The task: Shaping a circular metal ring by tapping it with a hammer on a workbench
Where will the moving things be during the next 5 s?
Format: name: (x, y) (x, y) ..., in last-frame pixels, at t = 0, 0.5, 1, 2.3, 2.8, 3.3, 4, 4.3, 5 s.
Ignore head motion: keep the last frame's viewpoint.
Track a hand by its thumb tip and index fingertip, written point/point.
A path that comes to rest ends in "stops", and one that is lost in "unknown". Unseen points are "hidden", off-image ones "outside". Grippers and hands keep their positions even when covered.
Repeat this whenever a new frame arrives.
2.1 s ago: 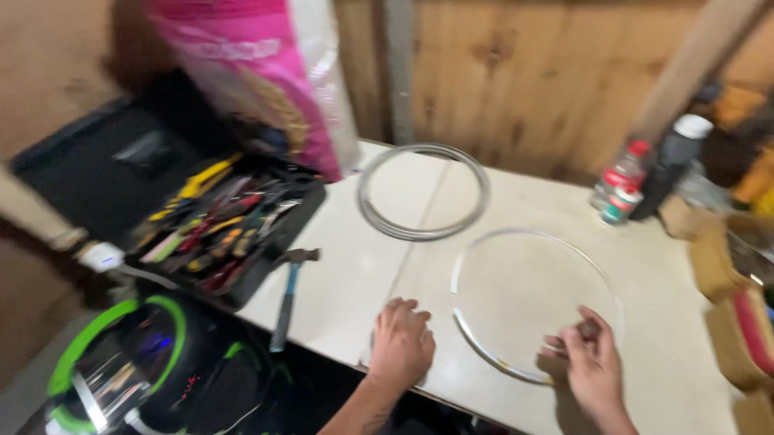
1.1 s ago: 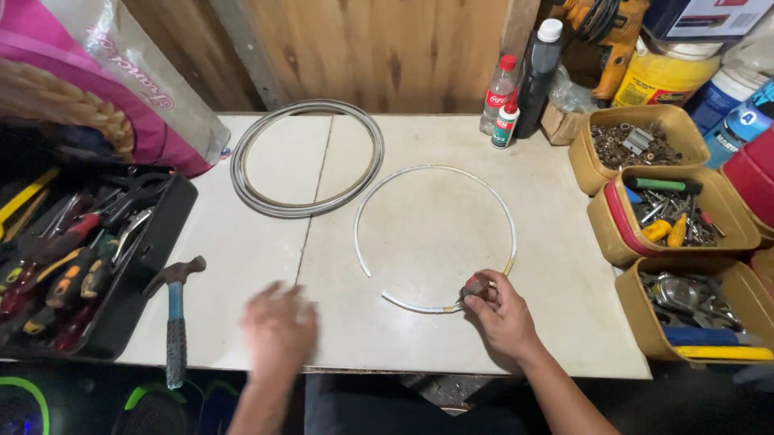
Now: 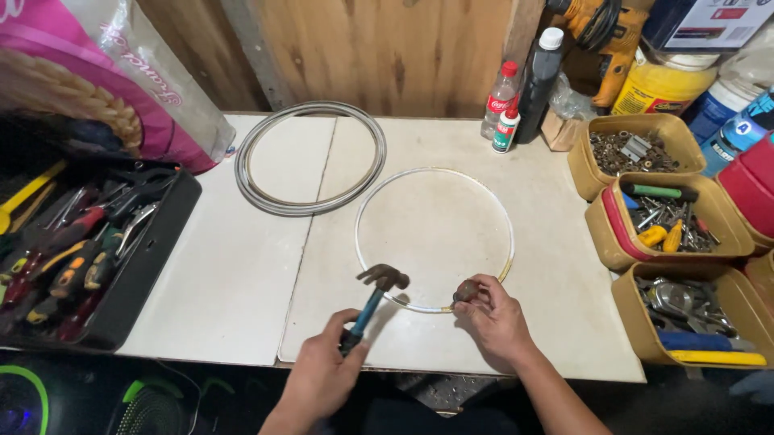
claw hammer with blue handle: (365, 317) (371, 323) (374, 326) (433, 308) stops
left hand: (361, 345)/(359, 318) (369, 353)/(368, 329) (370, 357)/(370, 333) (418, 346)/(426, 302) stops

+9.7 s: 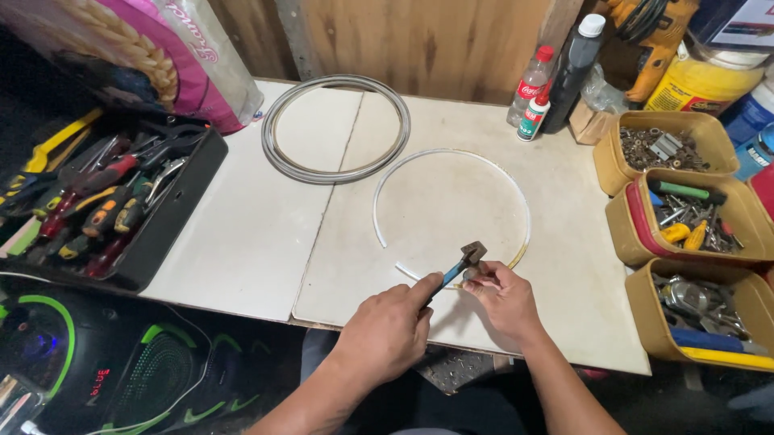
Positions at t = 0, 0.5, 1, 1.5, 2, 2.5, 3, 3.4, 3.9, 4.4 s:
claw hammer with blue handle: (447, 278) (453, 283) (465, 279) (456, 277) (460, 284) (461, 282) (457, 276) (454, 272) (452, 275) (458, 289)
left hand: (425, 317)/(438, 276) (428, 320)/(444, 281) (435, 324)/(455, 278) (430, 320)/(447, 277) (433, 324)/(451, 283) (431, 324)/(452, 277) (431, 318)/(449, 274) (431, 314)/(445, 272) (429, 316)/(444, 273) (430, 327)/(449, 287)

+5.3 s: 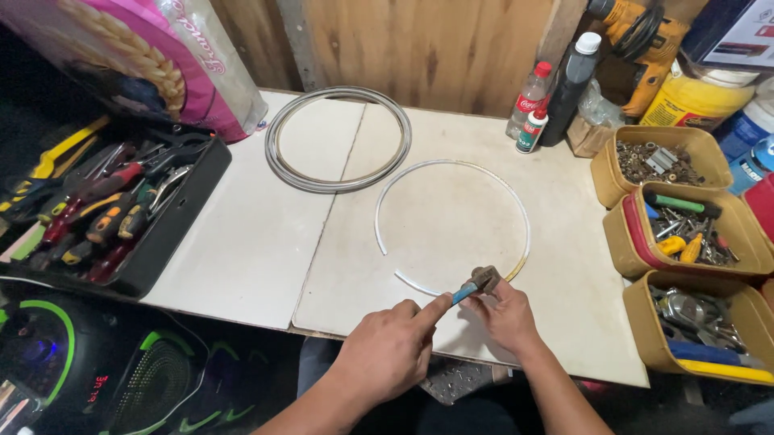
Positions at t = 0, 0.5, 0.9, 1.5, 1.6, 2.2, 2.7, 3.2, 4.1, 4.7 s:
claw hammer with blue handle: (457, 297) (464, 301) (465, 296) (451, 298) (450, 298) (458, 300) (469, 297) (481, 296) stops
left hand: (427, 338)/(447, 296) (430, 348)/(454, 303) (429, 344)/(453, 299) (423, 340)/(441, 298) (424, 339)/(442, 299) (427, 339)/(448, 300) (427, 339)/(458, 292) (438, 342)/(467, 296) stops

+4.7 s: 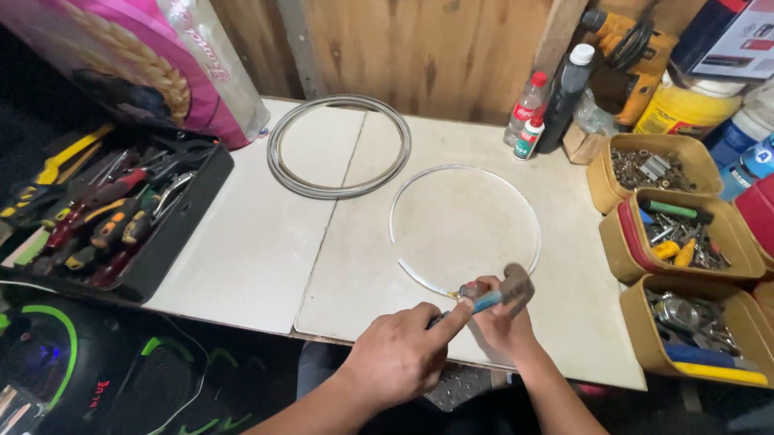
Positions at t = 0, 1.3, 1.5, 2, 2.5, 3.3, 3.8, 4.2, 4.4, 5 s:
claw hammer with blue handle: (479, 303) (427, 291) (427, 294) (424, 295) (428, 296) (446, 322) (452, 319) (399, 298) (384, 292) (402, 284)
red-handled screwdriver: (472, 291) (514, 263) (518, 276) (505, 298) (510, 296) (524, 287) (523, 288) (517, 290) (497, 292) (569, 265)
left hand: (437, 352)/(466, 304) (423, 301)/(422, 281) (426, 309)/(425, 292) (427, 310)/(422, 290) (429, 309)/(426, 286) (433, 345)/(442, 312) (440, 340)/(448, 307) (405, 315)/(401, 291) (394, 304)/(384, 289) (411, 295)/(402, 284)
right hand: (467, 298)/(468, 297) (503, 270)/(510, 267) (505, 285)/(511, 272) (493, 308)/(501, 302) (502, 302)/(507, 289) (514, 295)/(519, 292) (512, 292)/(517, 292) (505, 298)/(510, 287) (490, 302)/(494, 284) (555, 275)/(561, 272)

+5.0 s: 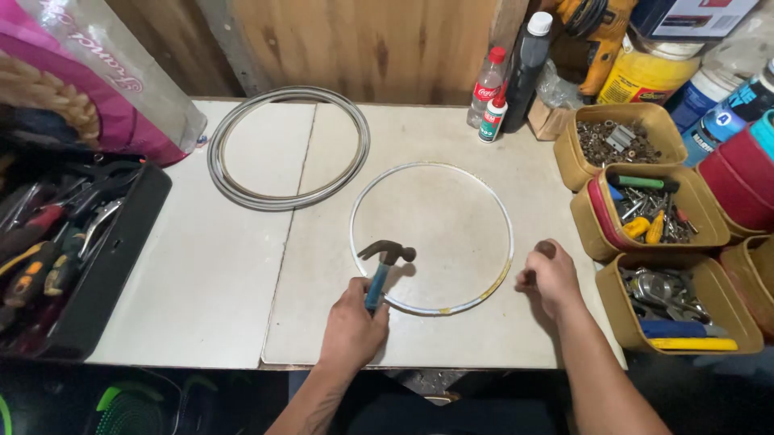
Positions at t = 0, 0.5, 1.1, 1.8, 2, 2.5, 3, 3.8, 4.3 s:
claw hammer with blue handle: (375, 290) (385, 291) (379, 290) (336, 306) (325, 302) (277, 306) (277, 306) (245, 305) (204, 294)
thin open metal ring with yellow patches: (432, 238) (428, 228) (413, 215) (433, 186) (431, 184) (561, 144) (547, 179) (469, 222) (445, 243)
red-handled screwdriver: (543, 253) (523, 237) (513, 247) (506, 242) (523, 236) (644, 251) (635, 262) (548, 270) (529, 298)
left hand: (384, 305)/(373, 295) (393, 312)/(382, 294) (388, 308)/(375, 295) (339, 323)/(332, 306) (322, 324)/(314, 302) (432, 302)/(438, 277) (266, 409)/(266, 390) (237, 332)/(233, 309) (412, 323)/(433, 298)
right hand: (529, 264)/(536, 261) (509, 243)/(527, 244) (481, 245)/(513, 251) (477, 243)/(494, 224) (496, 234)/(510, 217) (605, 221)/(668, 252) (592, 244)/(643, 259) (519, 257)/(540, 270) (499, 287)/(525, 305)

